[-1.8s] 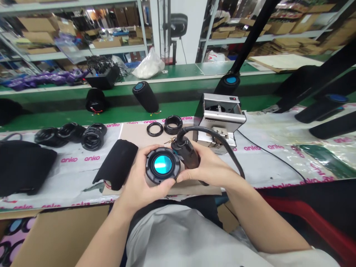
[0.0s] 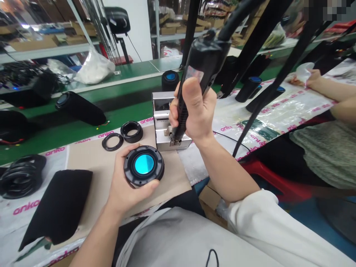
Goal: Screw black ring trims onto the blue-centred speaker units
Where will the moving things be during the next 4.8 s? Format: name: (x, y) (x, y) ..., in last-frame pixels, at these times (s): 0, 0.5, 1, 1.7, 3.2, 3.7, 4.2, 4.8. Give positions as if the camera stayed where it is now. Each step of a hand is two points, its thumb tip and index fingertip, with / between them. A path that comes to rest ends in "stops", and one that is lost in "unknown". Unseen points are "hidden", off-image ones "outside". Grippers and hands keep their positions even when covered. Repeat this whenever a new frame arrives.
black corded electric screwdriver: (195, 85) hidden hidden (192, 89) (218, 76) (226, 60) (216, 71) (208, 81)

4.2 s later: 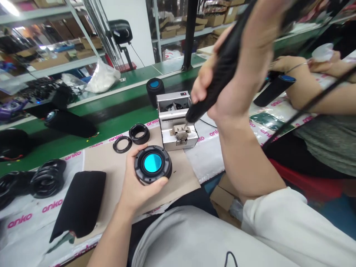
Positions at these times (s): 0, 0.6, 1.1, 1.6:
black corded electric screwdriver: (215, 72) (208, 82) (219, 73) hidden

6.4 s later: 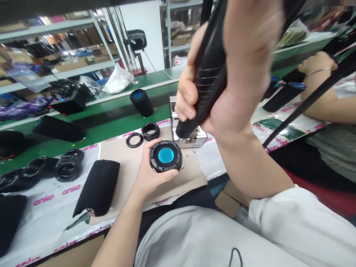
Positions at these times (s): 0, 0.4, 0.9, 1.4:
black corded electric screwdriver: (209, 67) (207, 90) (226, 61) (149, 69)
right hand: (178, 13)/(182, 78) (200, 77)/(196, 98) unknown

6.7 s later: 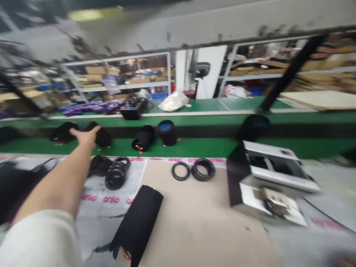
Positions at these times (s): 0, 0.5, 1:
black cylindrical speaker with blue centre: (98, 135) (114, 161) (159, 236)

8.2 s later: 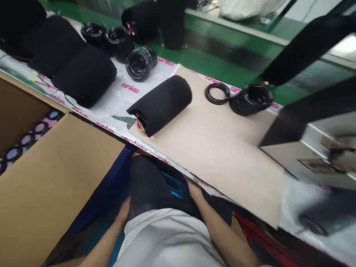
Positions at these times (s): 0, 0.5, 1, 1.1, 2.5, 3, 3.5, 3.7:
black cylindrical speaker with blue centre: (159, 207) (170, 200) (169, 197) (168, 195) hidden hidden hidden (148, 163)
small black-rimmed speaker disc: hidden hidden (153, 181) (153, 181) (153, 181) (158, 182) (163, 183) (160, 186)

